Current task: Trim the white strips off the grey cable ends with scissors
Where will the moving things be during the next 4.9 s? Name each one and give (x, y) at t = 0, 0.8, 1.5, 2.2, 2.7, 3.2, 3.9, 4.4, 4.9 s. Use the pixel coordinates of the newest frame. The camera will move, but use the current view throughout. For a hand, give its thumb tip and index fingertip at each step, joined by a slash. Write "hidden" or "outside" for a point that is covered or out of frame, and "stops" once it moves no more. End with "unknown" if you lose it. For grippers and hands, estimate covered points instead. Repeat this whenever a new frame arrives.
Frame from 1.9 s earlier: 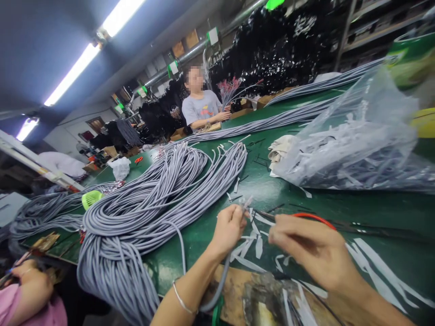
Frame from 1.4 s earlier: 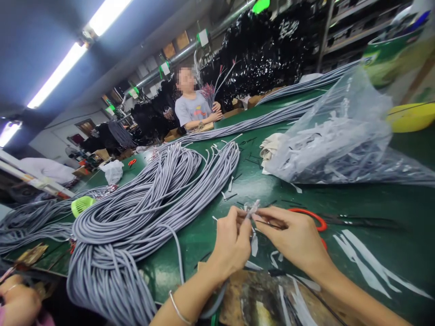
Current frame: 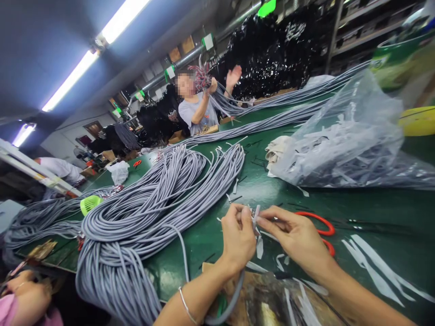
grey cable with white strips at its end: (251, 223) (251, 241) (250, 234) (253, 231) (254, 232) (246, 217) (249, 205) (261, 225) (264, 229)
small dark snips: (277, 223) (282, 214) (279, 221) (278, 219) (284, 221) (273, 222) (265, 237) (279, 222) (281, 221)
left hand: (249, 205)/(249, 217) (262, 222)/(278, 245) (252, 211)/(253, 228) (249, 210)/(248, 215) (263, 262)/(255, 245) (233, 224)/(242, 214) (251, 207)/(259, 204) (270, 223)/(273, 227) (265, 223)/(271, 228)
right hand: (250, 220)/(255, 223) (270, 203)/(264, 208) (262, 215)/(262, 221) (256, 217)/(252, 221) (263, 217)/(269, 231) (248, 218)/(252, 227) (245, 227)/(268, 247) (267, 209)/(271, 224) (263, 207)/(285, 232)

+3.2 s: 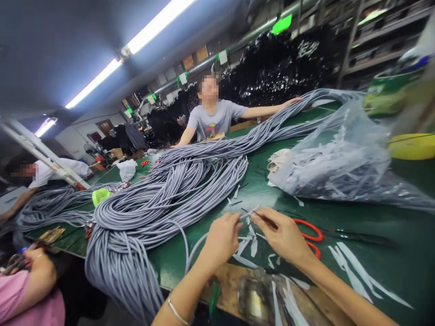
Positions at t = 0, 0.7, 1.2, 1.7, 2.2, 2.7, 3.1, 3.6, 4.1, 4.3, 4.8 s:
grey cable with white strips at its end: (245, 216) (248, 203) (256, 221) (259, 224) (255, 217) (259, 218) (247, 210) (250, 211) (257, 219) (252, 217) (256, 221)
small dark snips: (268, 220) (259, 231) (272, 219) (273, 218) (278, 216) (278, 218) (276, 226) (275, 226) (304, 207) (281, 218) (298, 212)
left hand: (233, 221)/(242, 214) (249, 204)/(257, 204) (263, 218)/(267, 224) (260, 220)/(266, 225) (250, 213)/(257, 216) (252, 217)/(260, 220) (243, 209)/(246, 208) (246, 210)/(248, 209) (259, 220)/(263, 224) (254, 217)/(260, 218) (261, 218)/(265, 226)
right hand: (246, 215)/(249, 224) (243, 221)/(261, 240) (262, 206)/(265, 222) (259, 205)/(276, 229) (267, 204)/(271, 220) (262, 207)/(269, 223) (263, 216)/(262, 231) (262, 216)/(261, 233) (286, 198)/(279, 205) (266, 209)/(261, 212) (270, 208)/(267, 214)

